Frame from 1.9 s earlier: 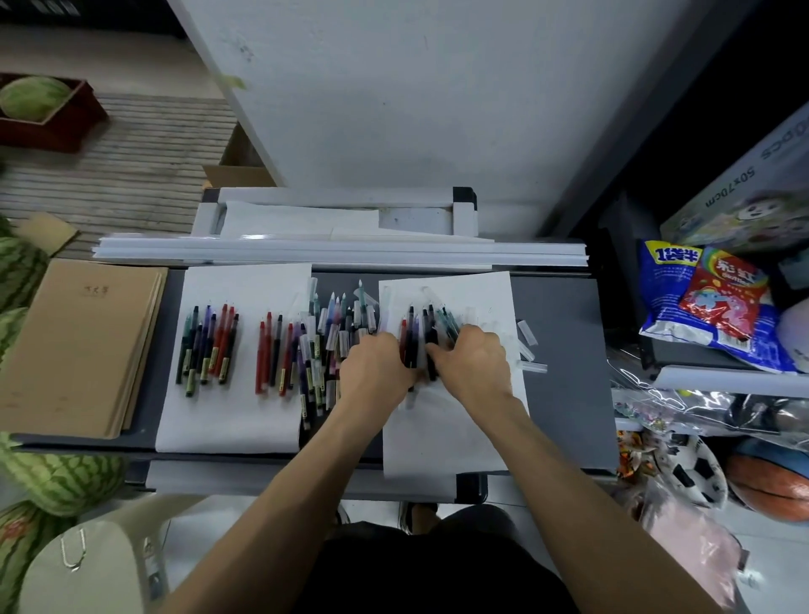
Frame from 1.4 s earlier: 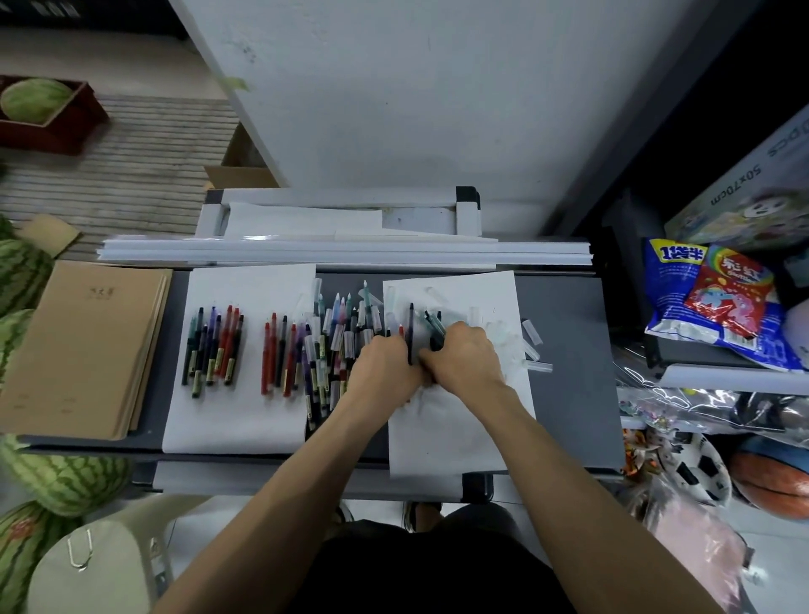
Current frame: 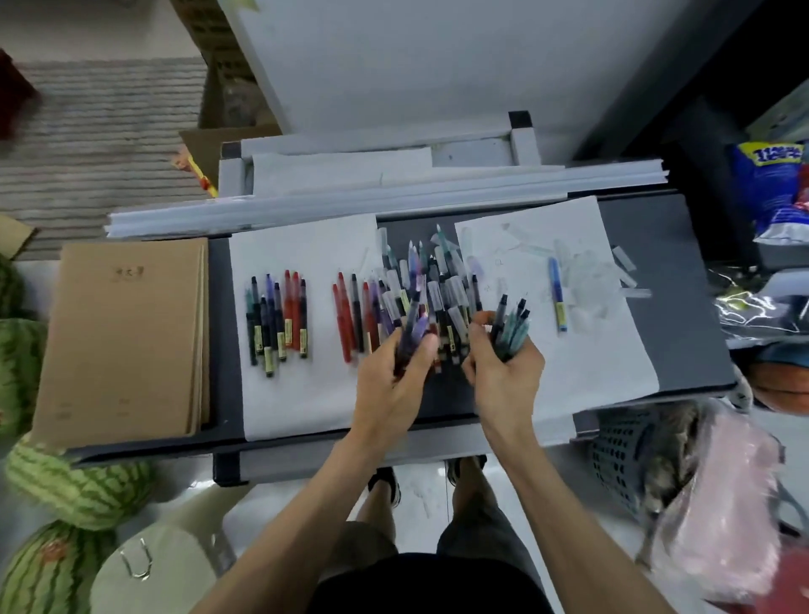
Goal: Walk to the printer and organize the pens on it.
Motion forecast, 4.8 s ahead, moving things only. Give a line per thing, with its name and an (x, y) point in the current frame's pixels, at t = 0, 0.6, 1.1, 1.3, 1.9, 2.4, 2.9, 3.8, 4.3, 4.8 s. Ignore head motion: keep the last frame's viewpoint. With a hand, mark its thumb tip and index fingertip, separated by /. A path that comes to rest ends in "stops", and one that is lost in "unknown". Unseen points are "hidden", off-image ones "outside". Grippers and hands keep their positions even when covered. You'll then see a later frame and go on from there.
bunch of red and purple pens: (412, 335) (379, 369) (378, 372) (369, 364) (254, 336) (239, 297) (239, 299) (222, 298) (211, 301) (214, 317)
bunch of black and teal pens: (509, 330) (480, 361) (472, 366) (474, 361) (331, 326) (268, 308) (259, 315) (257, 317) (245, 307) (242, 314)
left hand: (430, 332)/(431, 357) (397, 331)/(390, 362) (402, 336)/(391, 371) (396, 332)/(379, 369) (271, 315)/(268, 325) (234, 304)/(228, 296) (238, 313)/(216, 282) (246, 342)/(226, 297) (248, 350)/(243, 322) (331, 338)/(321, 321)
right hand: (476, 324)/(472, 327) (459, 318)/(453, 344) (453, 329)/(451, 352) (454, 325)/(446, 343) (295, 309)/(322, 318) (241, 316)/(259, 305) (238, 312)/(264, 310) (292, 325)/(293, 308) (287, 335)/(298, 314) (392, 351)/(394, 329)

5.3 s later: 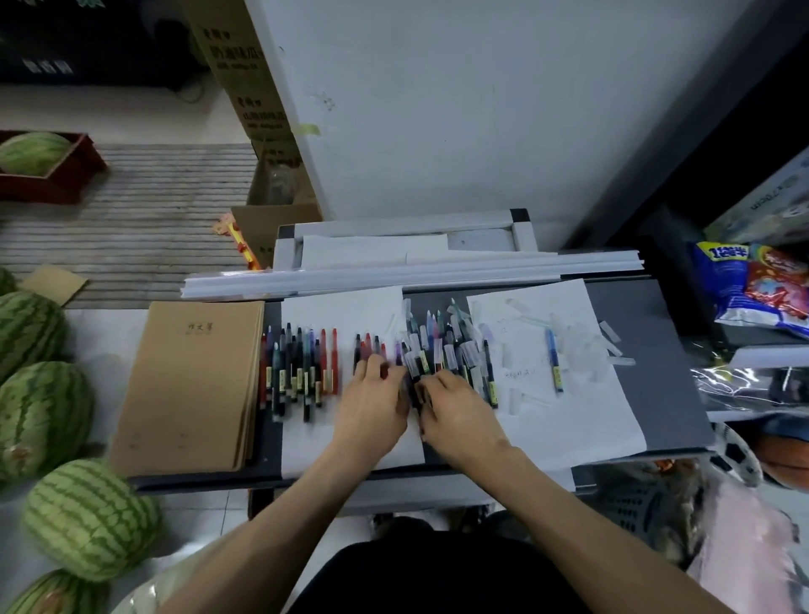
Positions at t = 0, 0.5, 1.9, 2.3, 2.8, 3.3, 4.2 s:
group of mostly red pens: (370, 352) (341, 350) (348, 356) stops
handful of clear pen caps: hidden hidden (379, 356) (407, 343) (390, 353) (395, 363) (406, 382)
handful of clear pen caps: hidden hidden (448, 347) (478, 362) (509, 366) (516, 372) (531, 384)
left hand: (401, 392)/(400, 375) (354, 391)/(358, 368) (372, 347)/(385, 347) (419, 342)/(407, 338) (388, 343)/(390, 352) (410, 366)/(402, 387) (410, 377)/(416, 389)
right hand: (428, 401)/(423, 386) (428, 391)/(424, 380) (450, 359)/(442, 342) (475, 349)/(469, 346) (500, 338)/(483, 337) (464, 348)/(482, 355) (512, 362)/(525, 386)

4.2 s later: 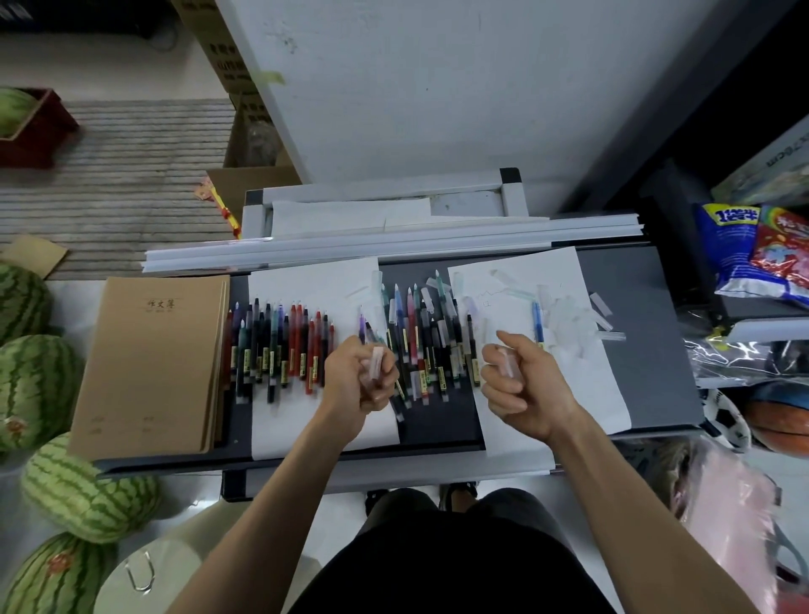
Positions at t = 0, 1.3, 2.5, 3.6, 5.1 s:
handful of clear pen caps: (374, 363) hidden hidden (326, 320) (469, 322)
handful of clear pen caps: (509, 365) (501, 362) hidden (472, 311) (564, 372)
left hand: (378, 359)/(385, 371) (388, 303)/(376, 327) (334, 297)/(345, 303) (342, 282)/(339, 303) (481, 299)/(484, 314)
right hand: (490, 340)/(502, 367) (492, 334)/(493, 359) (443, 335)/(452, 325) (435, 275)/(436, 295) (556, 346)/(551, 354)

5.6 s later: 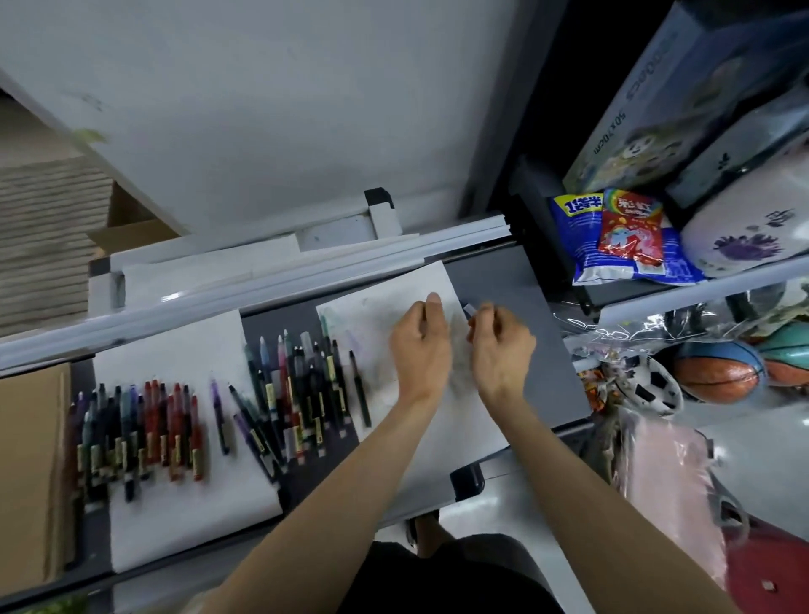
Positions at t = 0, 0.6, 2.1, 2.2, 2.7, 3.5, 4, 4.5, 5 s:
handful of clear pen caps: (471, 314) hidden (448, 330) stops
blue pen: (408, 348) (408, 348) (408, 348) (408, 348) (405, 345) (401, 340) (411, 360) (405, 349) (419, 366)
left hand: (430, 296)/(437, 335) (445, 307)/(457, 322) (350, 390)/(352, 379) (328, 405)/(330, 394) (290, 419)/(295, 417) (337, 346)/(346, 325) (368, 344)/(378, 332) (369, 379)/(354, 398) (365, 374)/(353, 396)
right hand: (490, 307)/(472, 334) (480, 304)/(469, 321) (423, 367)/(423, 356) (418, 371)/(419, 362) (377, 374)/(379, 355) (407, 381)/(399, 360) (435, 403)/(428, 385) (408, 356)/(420, 362) (407, 368)/(418, 392)

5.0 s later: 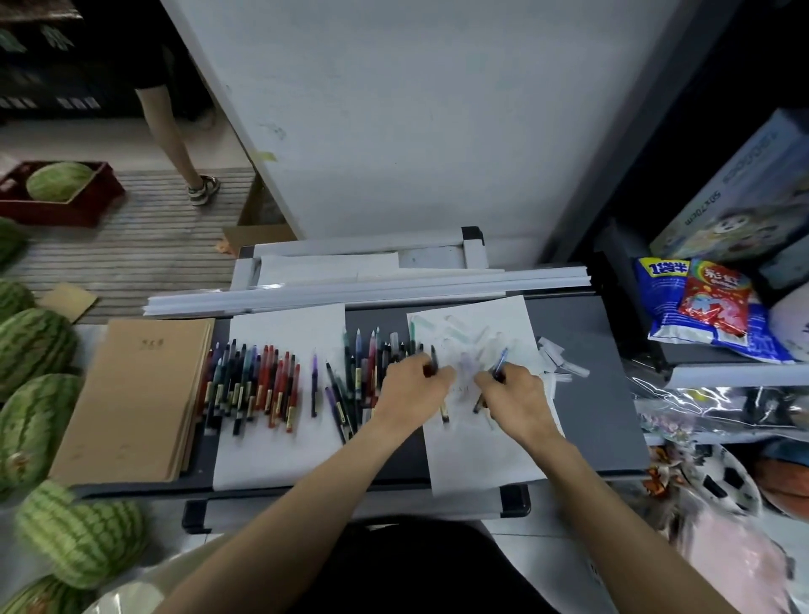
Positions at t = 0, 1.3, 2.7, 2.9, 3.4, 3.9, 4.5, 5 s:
bunch of black, green and lavender pens: hidden (348, 363) (356, 368) (355, 371) (353, 361) (336, 380) (360, 379) (267, 416)
bunch of teal and blue pens: hidden (406, 345) (410, 343) (422, 340) (440, 353) (432, 367) (434, 370) (380, 400)
left hand: (446, 373)/(432, 389) (355, 378)/(335, 380) (356, 382)/(348, 389) (349, 386)/(348, 390) (355, 372)/(356, 381) (342, 378)/(350, 380) (362, 367)/(353, 411) (286, 400)/(290, 432)
right hand: (482, 377)/(488, 401) (420, 371)/(420, 364) (418, 352)/(429, 359) (425, 346)/(432, 358) (438, 349)/(431, 360) (423, 368)/(410, 364) (402, 360)/(431, 389) (349, 380)/(361, 419)

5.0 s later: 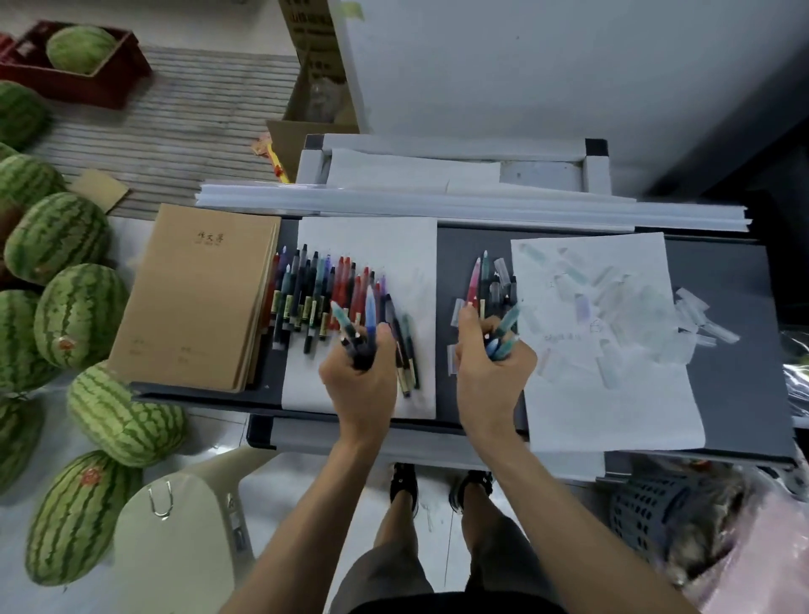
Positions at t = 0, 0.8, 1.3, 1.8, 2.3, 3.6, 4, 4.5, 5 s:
bunch of black, green and lavender pens: (359, 339) (362, 349) (343, 312) (342, 277) (342, 281) (362, 279) (370, 268) hidden hidden
bunch of teal and blue pens: (501, 339) (463, 366) (433, 311) (379, 285) (366, 286) (397, 295) (400, 292) hidden hidden
clear pen cap: hidden hidden hidden hidden hidden hidden (454, 362) (454, 362) (511, 357)
left hand: (381, 324)/(385, 362) (378, 330)/(372, 355) (362, 299)/(354, 338) (352, 295)/(337, 288) (348, 303)/(328, 265) (369, 337)/(376, 304) (384, 308)/(393, 282) (416, 282)/(435, 263) (404, 273)/(411, 294)
right hand: (463, 311)/(471, 358) (444, 330)/(444, 372) (411, 312)/(423, 337) (373, 306)/(375, 302) (365, 294)/(378, 288) (394, 311)/(417, 311) (455, 311)/(457, 306) (455, 315)/(464, 312) (513, 359)/(517, 371)

